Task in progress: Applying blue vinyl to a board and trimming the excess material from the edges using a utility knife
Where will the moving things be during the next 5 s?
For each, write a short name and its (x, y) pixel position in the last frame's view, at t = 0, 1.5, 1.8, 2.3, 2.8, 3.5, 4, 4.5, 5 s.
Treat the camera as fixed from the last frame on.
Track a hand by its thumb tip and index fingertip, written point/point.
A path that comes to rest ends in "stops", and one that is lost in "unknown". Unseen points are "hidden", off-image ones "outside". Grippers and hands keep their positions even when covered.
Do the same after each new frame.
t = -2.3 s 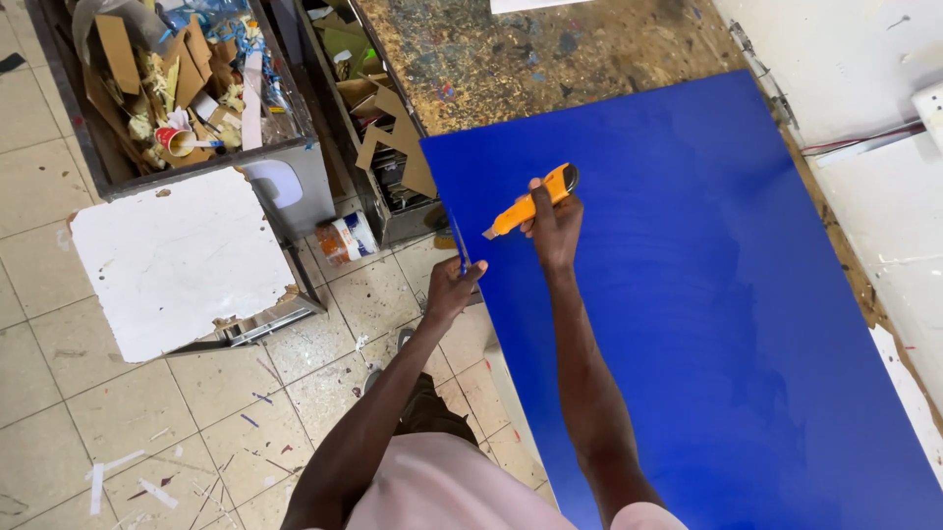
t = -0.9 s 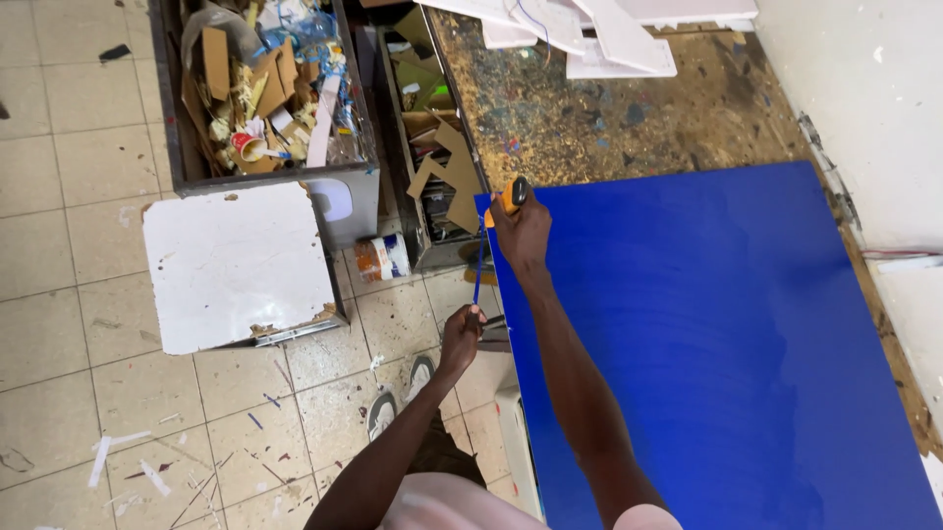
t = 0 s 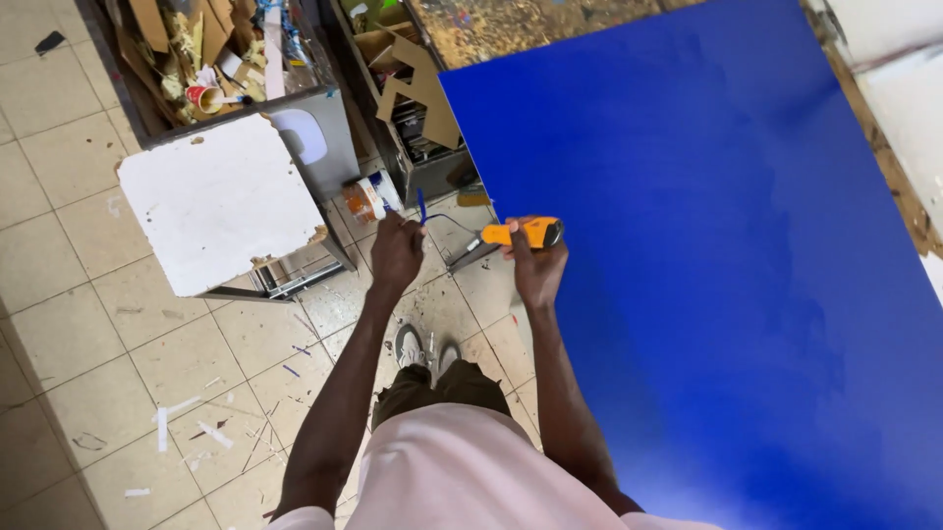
orange utility knife: (520, 234) outside outside outside outside outside outside outside outside
large blue vinyl-covered board: (707, 272) (707, 272) (707, 272) (707, 272) (707, 272) outside outside outside outside
thin blue vinyl strip: (423, 213) outside outside outside outside stops
left hand: (423, 229)/(421, 233) outside outside outside outside outside outside outside outside
right hand: (516, 219)/(515, 222) outside outside outside outside outside outside outside outside

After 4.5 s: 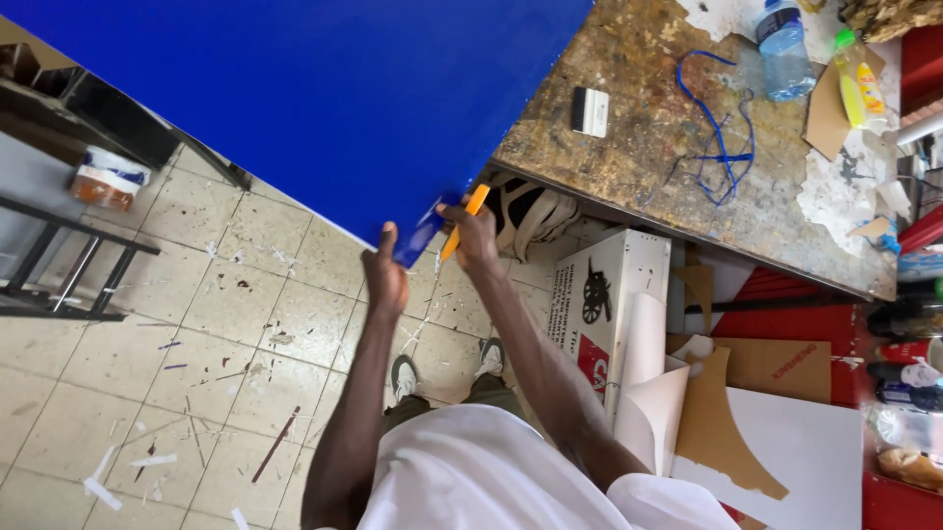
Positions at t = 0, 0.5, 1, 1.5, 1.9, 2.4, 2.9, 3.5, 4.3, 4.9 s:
orange utility knife: (463, 222) (398, 279) (364, 266) (259, 268) (171, 304) (172, 316) (179, 308) (205, 298) (220, 282) (237, 275)
large blue vinyl-covered board: (324, 88) (244, 130) (315, 159) (286, 107) (214, 74) stops
wide blue vinyl strip: hidden (239, 314) (294, 276) (382, 213) (298, 263) (305, 255) (310, 247) (327, 236) (343, 221) (355, 207)
left hand: (392, 228)/(391, 230) (189, 303)/(193, 302) (215, 310)/(221, 314) (205, 322)/(210, 317) (208, 318)/(212, 311) (213, 326)/(218, 315) (213, 326)/(217, 316) (221, 326)/(222, 315) (246, 320)/(277, 281) (243, 302)/(266, 296)
right hand: (433, 205)/(449, 196) (367, 262)/(372, 254) (356, 238)/(339, 255) (256, 270)/(238, 262) (168, 316)/(147, 317) (175, 323)/(151, 331) (186, 317)/(163, 328) (210, 304)/(187, 315) (230, 293)/(208, 302) (243, 284)/(228, 293)

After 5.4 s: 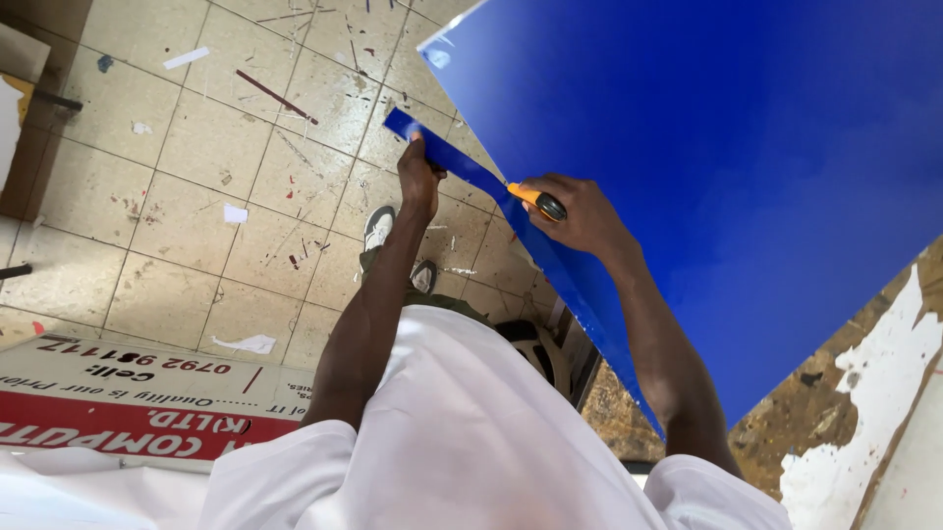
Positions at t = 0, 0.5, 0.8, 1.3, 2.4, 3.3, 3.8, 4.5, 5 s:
orange utility knife: (536, 200) (538, 201) (533, 202) (587, 273) (628, 329) (697, 396) (684, 386) (616, 311) (594, 299)
large blue vinyl-covered board: (715, 155) (715, 155) (715, 155) (715, 155) (715, 155) (681, 264) (675, 235) (699, 298) (699, 298)
wide blue vinyl strip: (538, 247) (554, 270) (548, 263) (555, 273) (585, 314) (604, 339) (563, 309) (564, 318) (567, 319)
left hand: (416, 133)/(435, 151) (494, 174)/(510, 201) (492, 179)/(500, 204) (478, 191)/(485, 214) (542, 263)/(547, 288) (594, 277)/(591, 272) (546, 212)/(544, 211) (532, 247)/(551, 262) (536, 252)/(543, 270)
right hand: (527, 202)/(518, 186) (527, 204)/(520, 184) (523, 204)/(513, 183) (580, 277)/(569, 258) (618, 333)/(611, 315) (694, 395)/(708, 381) (687, 391)/(692, 372) (604, 311)/(610, 292) (585, 298)/(587, 280)

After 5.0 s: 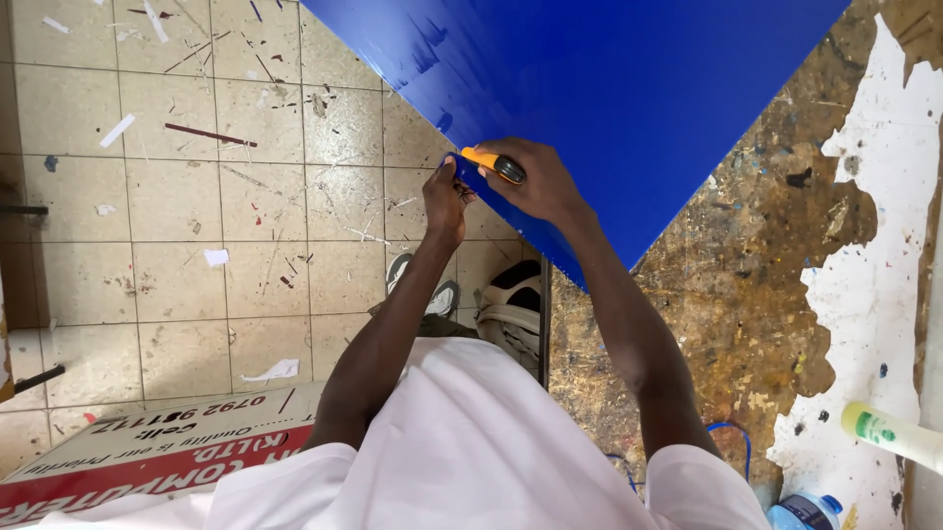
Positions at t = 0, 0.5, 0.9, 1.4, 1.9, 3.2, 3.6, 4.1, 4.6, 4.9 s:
orange utility knife: (492, 163) (516, 182) (587, 244) (595, 247) (598, 246) (612, 266) (616, 271) (628, 275) (634, 286) (640, 287)
wide blue vinyl strip: (508, 213) (513, 217) (519, 225) (544, 249) (547, 254) (545, 255) (545, 255) (547, 253) (545, 254) (553, 254)
left hand: (448, 156)/(464, 172) (446, 160)/(457, 180) (438, 174)/(449, 190) (519, 216)/(532, 251) (523, 217)/(526, 239) (516, 219)/(520, 238) (516, 219)/(520, 238) (516, 217)/(520, 238) (513, 216)/(517, 236) (537, 224)/(531, 244)
right hand: (484, 166)/(476, 146) (507, 189)/(498, 170) (577, 245)/(568, 227) (589, 251)/(583, 229) (590, 251)/(585, 229) (608, 270)/(602, 248) (612, 275)/(606, 253) (620, 282)/(617, 262) (631, 293)/(626, 271) (634, 294)/(632, 274)

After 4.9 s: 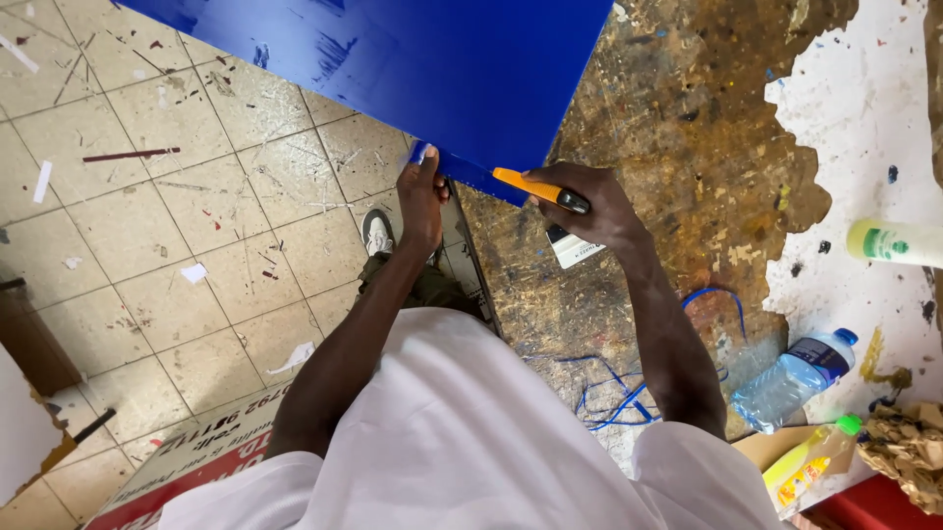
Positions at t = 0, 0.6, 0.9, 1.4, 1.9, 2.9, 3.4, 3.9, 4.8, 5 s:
orange utility knife: (541, 188) (579, 209) (596, 217) (608, 268) (437, 331) (683, 431) (589, 400) (447, 352) (267, 218) (247, 166)
wide blue vinyl strip: (471, 175) (460, 175) (446, 173) (478, 198) (504, 312) (779, 358) (710, 355) stops
left hand: (428, 151)/(432, 175) (419, 157)/(424, 179) (405, 154)/(412, 179) (528, 235)/(499, 259) (506, 356)/(481, 356) (638, 393)/(638, 389) (591, 366)/(590, 368) (381, 372)/(415, 353) (202, 176)/(217, 171) (172, 125)/(190, 121)
right hand: (539, 199)/(525, 177) (576, 220)/(562, 195) (595, 229)/(582, 206) (612, 264)/(609, 249) (440, 316)/(446, 294) (697, 410)/(744, 401) (587, 375)/(599, 353) (429, 344)/(428, 304) (246, 174)/(240, 181) (218, 114)/(230, 101)

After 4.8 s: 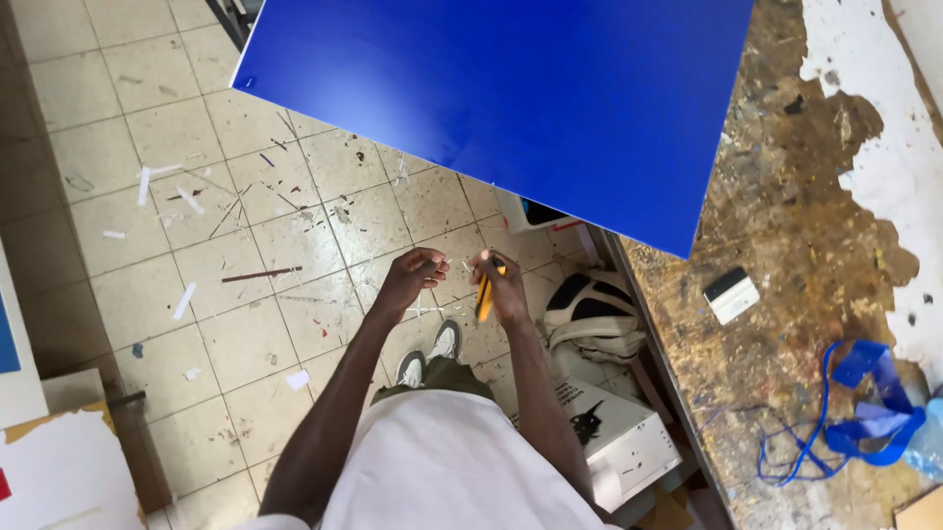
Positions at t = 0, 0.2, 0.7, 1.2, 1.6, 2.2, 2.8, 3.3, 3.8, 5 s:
orange utility knife: (488, 289) (470, 251) (387, 205) (376, 181) (359, 186) (359, 168) (493, 232) (508, 314) (580, 346) (394, 30)
large blue vinyl-covered board: (516, 96) (516, 96) (516, 96) (516, 96) (455, 50) (464, 45) (501, 49) (559, 93) (596, 98) outside
left hand: (439, 260)/(443, 257) (428, 223)/(432, 222) (317, 165)/(323, 161) (291, 106)/(290, 112) (251, 92)/(256, 100) (245, 58)/(252, 71) (355, 165)/(363, 185) (514, 266)/(507, 291) (609, 291)/(592, 317) outside
right hand: (478, 255)/(468, 261) (462, 214)/(459, 207) (400, 159)/(406, 160) (401, 144)/(403, 152) (385, 146)/(393, 159) (382, 133)/(384, 145) (519, 201)/(517, 210) (539, 279)/(534, 280) (621, 322)/(618, 322) outside

